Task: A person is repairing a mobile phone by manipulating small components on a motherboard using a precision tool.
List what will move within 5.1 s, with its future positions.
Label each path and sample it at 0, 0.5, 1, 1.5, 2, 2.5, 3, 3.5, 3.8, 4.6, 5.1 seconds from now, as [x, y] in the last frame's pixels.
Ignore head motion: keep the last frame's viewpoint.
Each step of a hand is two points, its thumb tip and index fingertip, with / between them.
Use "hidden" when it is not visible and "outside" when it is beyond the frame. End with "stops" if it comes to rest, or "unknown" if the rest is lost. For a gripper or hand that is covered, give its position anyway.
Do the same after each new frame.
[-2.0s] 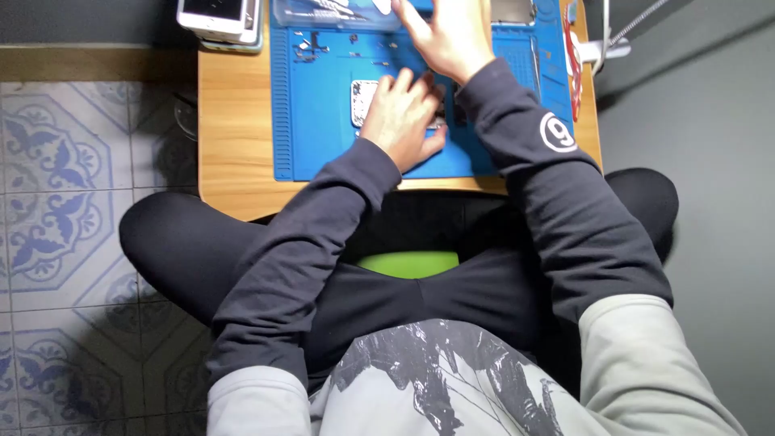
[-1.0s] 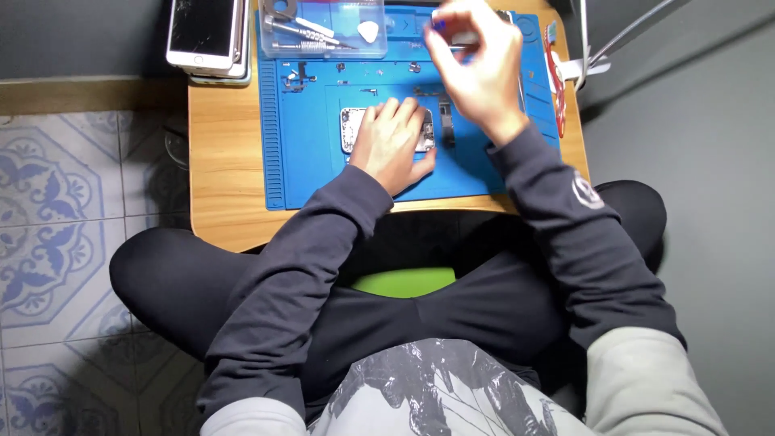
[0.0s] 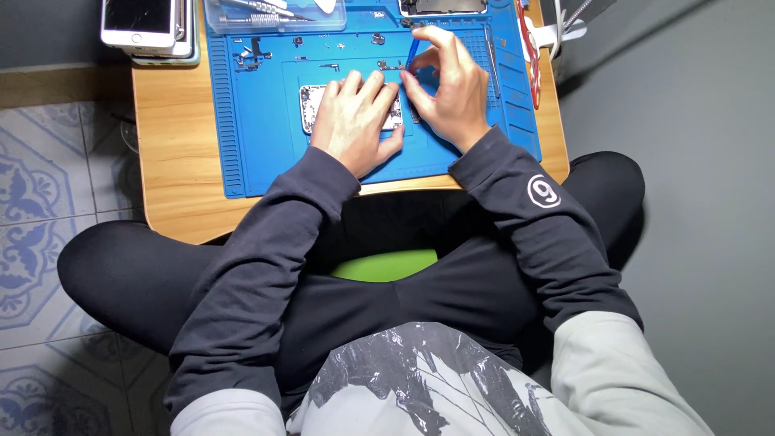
left hand: [398, 122]/[389, 81] [399, 121]/[388, 79] [398, 119]/[386, 79] [401, 111]/[389, 84] [392, 98]/[391, 95] [390, 96]/[390, 98] [390, 96]/[388, 96] [390, 96]/[388, 96] [396, 102]/[384, 93] [397, 102]/[390, 91] [397, 103]/[391, 91]
right hand: [407, 71]/[417, 30] [408, 66]/[437, 21] [405, 69]/[429, 26] [408, 71]/[440, 24] [405, 81]/[441, 31] [405, 83]/[441, 34] [401, 85]/[438, 35] [403, 83]/[439, 36] [407, 79]/[446, 32] [406, 73]/[429, 34] [406, 74]/[427, 36]

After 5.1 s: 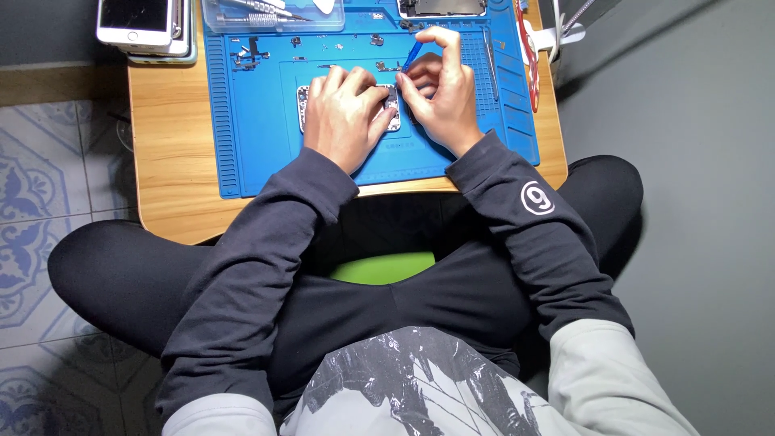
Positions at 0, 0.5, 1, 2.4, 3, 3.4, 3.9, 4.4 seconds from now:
right hand: [400, 75]/[420, 36] [399, 70]/[411, 36] [395, 62]/[408, 30] [400, 40]/[398, 26] [396, 45]/[399, 30] [394, 50]/[393, 28] [396, 44]/[398, 28] [390, 50]/[397, 35]

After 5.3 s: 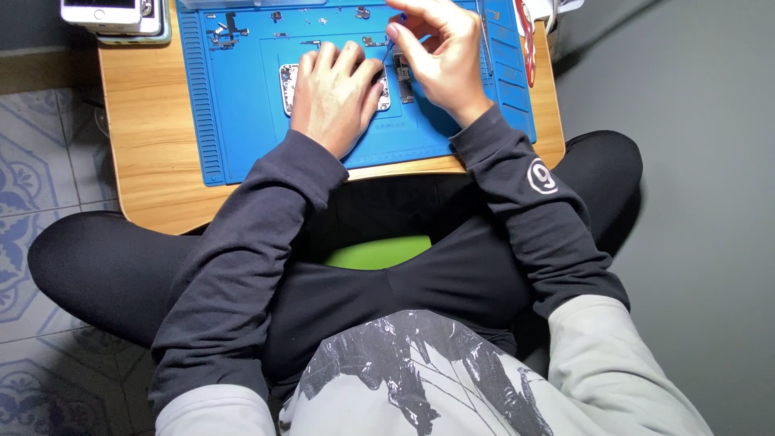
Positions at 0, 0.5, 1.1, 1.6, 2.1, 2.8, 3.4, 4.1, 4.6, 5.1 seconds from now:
blue precision screwdriver: [392, 36] [389, 40] [387, 39] [387, 34] [389, 38] [388, 37] [390, 34] [392, 38] [391, 32] [412, 12]
right hand: [386, 29]/[387, 1] [377, 28]/[381, 9] [388, 25]/[389, 9] [391, 28]/[390, 10] [382, 30]/[383, 11] [379, 28]/[382, 13] [381, 26]/[382, 7] [385, 20]/[389, 5] [380, 32]/[381, 12] [406, 17]/[413, 2]

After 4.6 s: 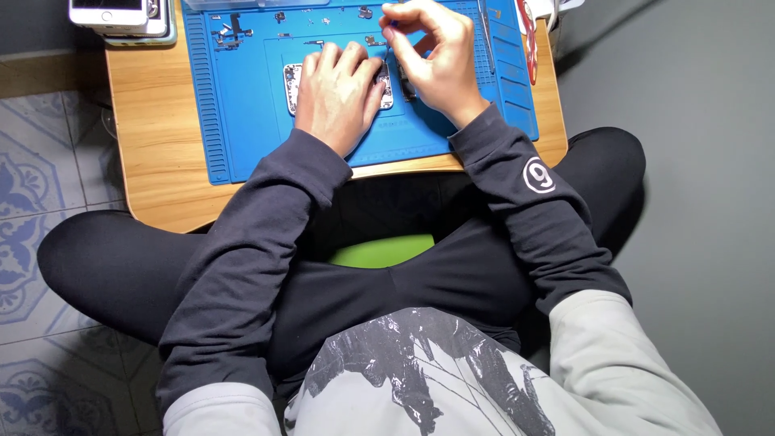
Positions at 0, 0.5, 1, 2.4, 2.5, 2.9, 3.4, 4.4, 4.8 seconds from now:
blue precision screwdriver: [392, 31] [414, 12] [447, 12] hidden hidden outside stops
left hand: [380, 76]/[375, 59] [378, 76]/[376, 63] [374, 78]/[375, 65] [375, 108]/[368, 83] [376, 112]/[369, 90] [361, 120]/[361, 72] [330, 122]/[330, 70] [335, 114]/[335, 60] [338, 114]/[336, 65]
right hand: [382, 31]/[383, 11] [407, 17]/[414, 1] [435, 6]/[450, 2] outside outside outside [350, 282]/[363, 281] [380, 286]/[376, 289] [377, 286]/[382, 286]

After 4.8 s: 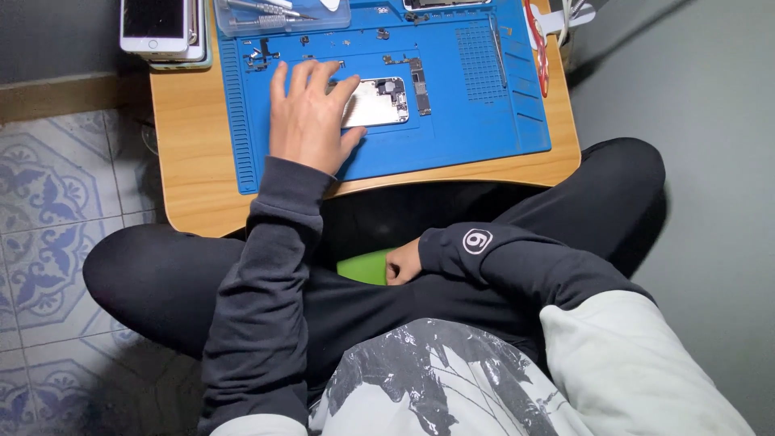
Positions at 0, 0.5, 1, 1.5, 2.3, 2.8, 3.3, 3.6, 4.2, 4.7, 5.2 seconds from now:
metal tweezers: [499, 51] [499, 51] [499, 51] [499, 43] [477, 32] [356, 139] [371, 129] [384, 111] [430, 85] stops
small metal phone component: hidden hidden hidden hidden [327, 140] [327, 140] [335, 129] [353, 111] [390, 101] [392, 110] [397, 115]
left hand: [356, 125]/[354, 77] [370, 139]/[362, 115] [372, 133]/[367, 118] [371, 130]/[363, 116] [315, 92]/[310, 75] [308, 84]/[310, 70] [331, 100]/[333, 89] [346, 109]/[357, 102] [383, 106]/[392, 100] [391, 120]/[399, 113] [388, 120]/[392, 113]
right hand: [392, 290]/[398, 291] [389, 275]/[389, 270] [461, 102]/[462, 103] [500, 54]/[509, 55] [490, 45]/[484, 37] [370, 136]/[368, 128] [381, 127]/[378, 118] [397, 111]/[393, 105] [392, 107]/[398, 104] [392, 108]/[397, 100] [399, 106]/[402, 99]

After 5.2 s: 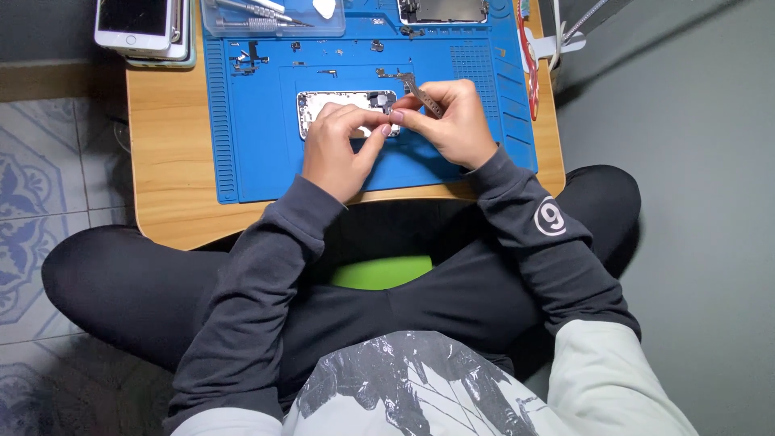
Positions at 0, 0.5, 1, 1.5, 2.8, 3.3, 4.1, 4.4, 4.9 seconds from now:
metal tweezers: [424, 98] [403, 104] [402, 101] [403, 103] [407, 108] [406, 105] [401, 108] stops
left hand: [383, 129]/[387, 122] [364, 135]/[365, 133] [364, 134]/[365, 134] [364, 134]/[364, 134] [365, 136]/[379, 125] [369, 137]/[381, 126] [370, 140]/[378, 130] [370, 139]/[379, 128] [373, 149]/[381, 136]

